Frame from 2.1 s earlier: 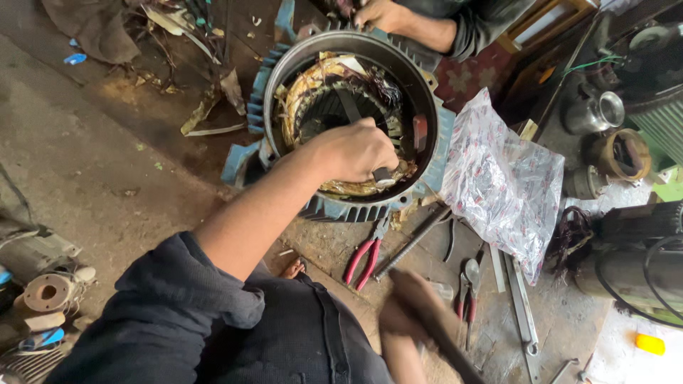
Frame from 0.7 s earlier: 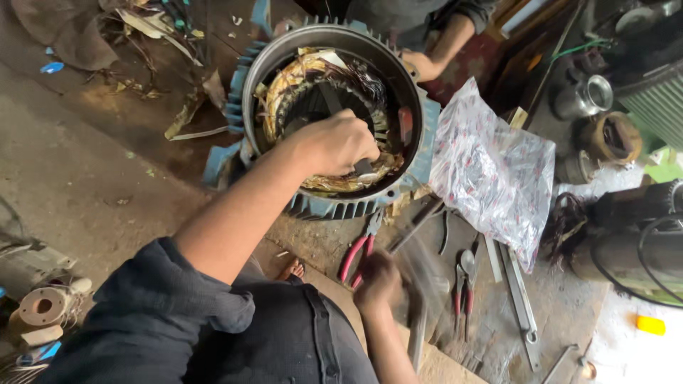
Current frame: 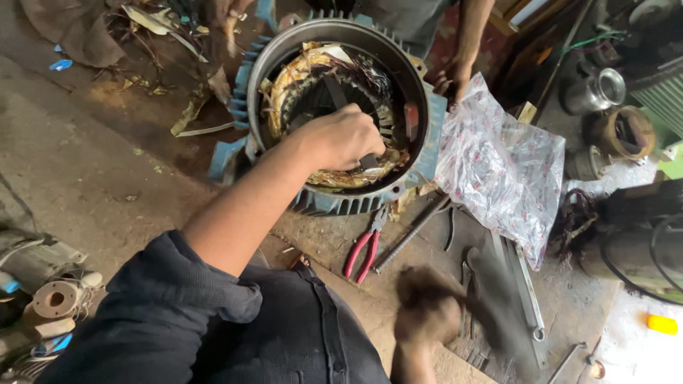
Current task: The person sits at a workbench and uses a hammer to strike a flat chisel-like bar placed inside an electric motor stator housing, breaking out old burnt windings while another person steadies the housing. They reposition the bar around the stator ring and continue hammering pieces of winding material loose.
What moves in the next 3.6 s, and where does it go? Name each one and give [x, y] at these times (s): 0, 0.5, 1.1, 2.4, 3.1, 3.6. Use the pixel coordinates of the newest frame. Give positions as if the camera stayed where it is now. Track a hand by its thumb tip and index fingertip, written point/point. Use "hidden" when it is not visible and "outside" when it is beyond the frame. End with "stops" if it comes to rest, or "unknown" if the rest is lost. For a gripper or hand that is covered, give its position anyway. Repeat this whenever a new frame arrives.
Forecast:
dark-handled sledge hammer: [475, 309] [508, 346] [430, 338] [440, 282] [434, 306] [428, 289]
left hand: [354, 152]/[366, 159] [349, 154]/[357, 156] [351, 150]/[362, 154] [361, 139]/[372, 133] [359, 161]/[370, 159] [365, 158]/[373, 163]
right hand: [444, 284]/[421, 279] [436, 307]/[412, 302] [389, 266]/[380, 247] [424, 304]/[408, 289] [419, 330]/[405, 326] [415, 311]/[399, 309]

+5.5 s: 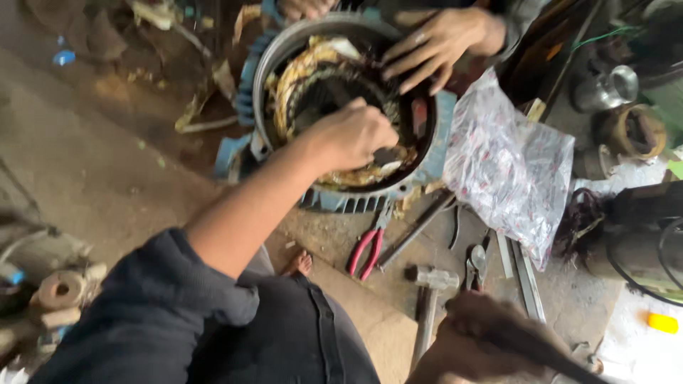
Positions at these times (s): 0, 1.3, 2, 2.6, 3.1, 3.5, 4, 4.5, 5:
dark-handled sledge hammer: [544, 354] [395, 223] [536, 306] [554, 364] [561, 363] [573, 345] [557, 366] [549, 369] [567, 326]
right hand: [497, 320]/[499, 319] [385, 242]/[378, 236] [485, 319]/[453, 295] [501, 327]/[461, 314] [504, 326]/[479, 308] [492, 310]/[474, 305] [506, 318]/[488, 316] [488, 311]/[486, 307] [504, 320]/[472, 290]

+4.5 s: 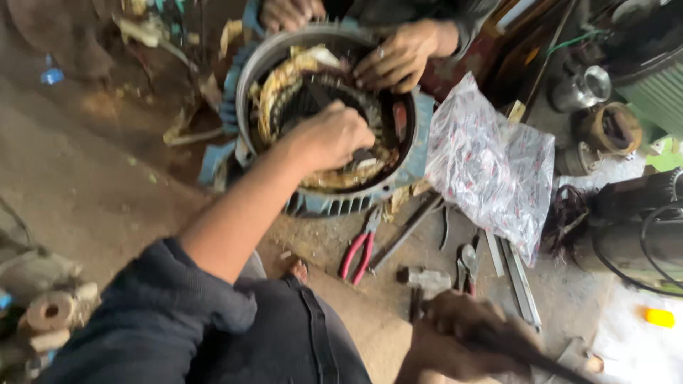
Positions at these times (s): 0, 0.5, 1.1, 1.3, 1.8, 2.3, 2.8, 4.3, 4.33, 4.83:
dark-handled sledge hammer: [539, 361] [552, 316] [446, 288] [456, 296] [454, 286] [446, 270] [388, 234] [389, 229] [396, 228] [368, 222]
flat steel chisel: [338, 122] [334, 119] [359, 129] [359, 132] [348, 129] [352, 133] [344, 139] [344, 135] [347, 134] [339, 131]
left hand: [347, 150]/[356, 150] [351, 142]/[355, 151] [386, 143]/[391, 152] [390, 154]/[389, 158] [380, 147]/[382, 154] [372, 153]/[378, 157] [374, 151]/[371, 163] [370, 150]/[368, 162] [371, 149]/[368, 162] [363, 150]/[362, 161]
right hand: [478, 307]/[475, 302] [492, 313]/[460, 286] [436, 315]/[414, 307] [444, 322]/[423, 310] [437, 312]/[417, 301] [429, 301]/[415, 291] [382, 268]/[367, 277] [401, 258]/[382, 259] [395, 258]/[377, 261] [357, 254]/[347, 256]

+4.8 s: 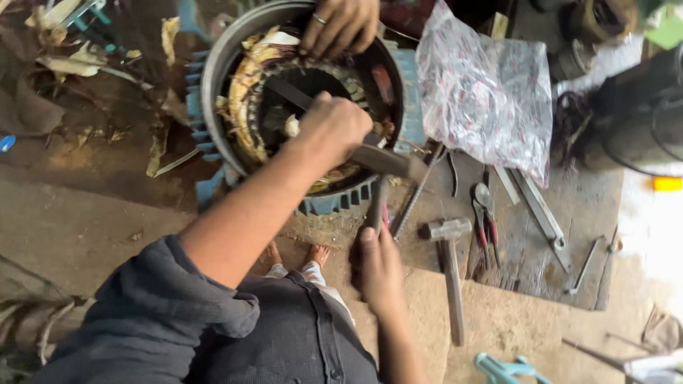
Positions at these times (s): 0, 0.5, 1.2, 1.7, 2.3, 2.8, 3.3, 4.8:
dark-handled sledge hammer: [379, 197] [392, 195] [570, 252] [575, 281] [591, 327] [579, 268] [469, 244] [636, 301]
flat steel chisel: [322, 112] [323, 109] [324, 111] [327, 108] [321, 107] [321, 108] [338, 104] [329, 112]
left hand: [353, 126]/[355, 136] [353, 120]/[355, 133] [351, 123]/[355, 131] [352, 119]/[356, 130] [347, 114]/[351, 130] [345, 125]/[347, 132] [373, 105]/[372, 117] [355, 115]/[357, 124]
right hand: [377, 232]/[367, 236] [390, 232]/[376, 244] [537, 272]/[515, 261] [542, 275]/[515, 264] [516, 269]/[484, 253] [518, 281]/[486, 263] [449, 276]/[428, 273] [598, 290]/[548, 278]

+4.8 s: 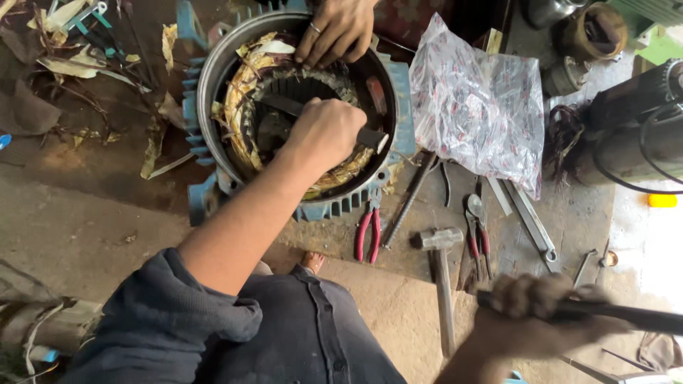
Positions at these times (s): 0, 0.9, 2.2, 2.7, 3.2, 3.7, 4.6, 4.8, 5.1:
dark-handled sledge hammer: [619, 315] [526, 220] [509, 233] [419, 224] [468, 231] [598, 317] [586, 263] [459, 233] [537, 212]
left hand: [349, 123]/[351, 132] [348, 119]/[354, 127] [348, 111]/[353, 125] [341, 121]/[347, 128] [340, 122]/[345, 130] [338, 121]/[343, 129] [335, 122]/[341, 127] stops
right hand: [583, 302]/[535, 289] [497, 258]/[494, 254] [488, 264]/[468, 257] [436, 237]/[416, 235] [454, 235]/[432, 247] [558, 293]/[519, 265] [526, 278]/[512, 265] [444, 242]/[427, 245] [498, 261]/[476, 256]

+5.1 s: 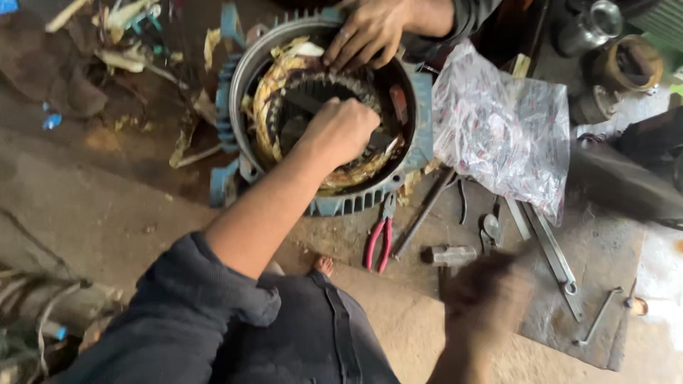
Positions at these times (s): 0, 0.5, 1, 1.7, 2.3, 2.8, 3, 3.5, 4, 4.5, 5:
dark-handled sledge hammer: [555, 233] [547, 236] [539, 230] [602, 304] [611, 288] [511, 231] [501, 243] [464, 263] [417, 242] [408, 238] [415, 252]
flat steel chisel: [341, 119] [338, 116] [337, 118] [339, 117] [338, 117] [333, 116] [344, 102] [373, 128] [116, 220] [215, 198] [206, 202]
left hand: [357, 125]/[360, 132] [358, 122]/[362, 128] [355, 124]/[360, 128] [357, 123]/[363, 127] [349, 123]/[359, 127] [349, 136]/[351, 134] [366, 114]/[362, 111] [411, 131]/[388, 138] [167, 194]/[153, 212] [244, 189]/[219, 165] [233, 193]/[230, 183]
right hand: [510, 280]/[487, 273] [508, 274]/[488, 269] [497, 260]/[478, 262] [549, 312]/[514, 286] [515, 274]/[469, 270] [485, 258]/[456, 258] [483, 271]/[458, 273] [452, 295]/[436, 301] [407, 264]/[409, 272] [406, 250]/[415, 251] [475, 163]/[468, 159]

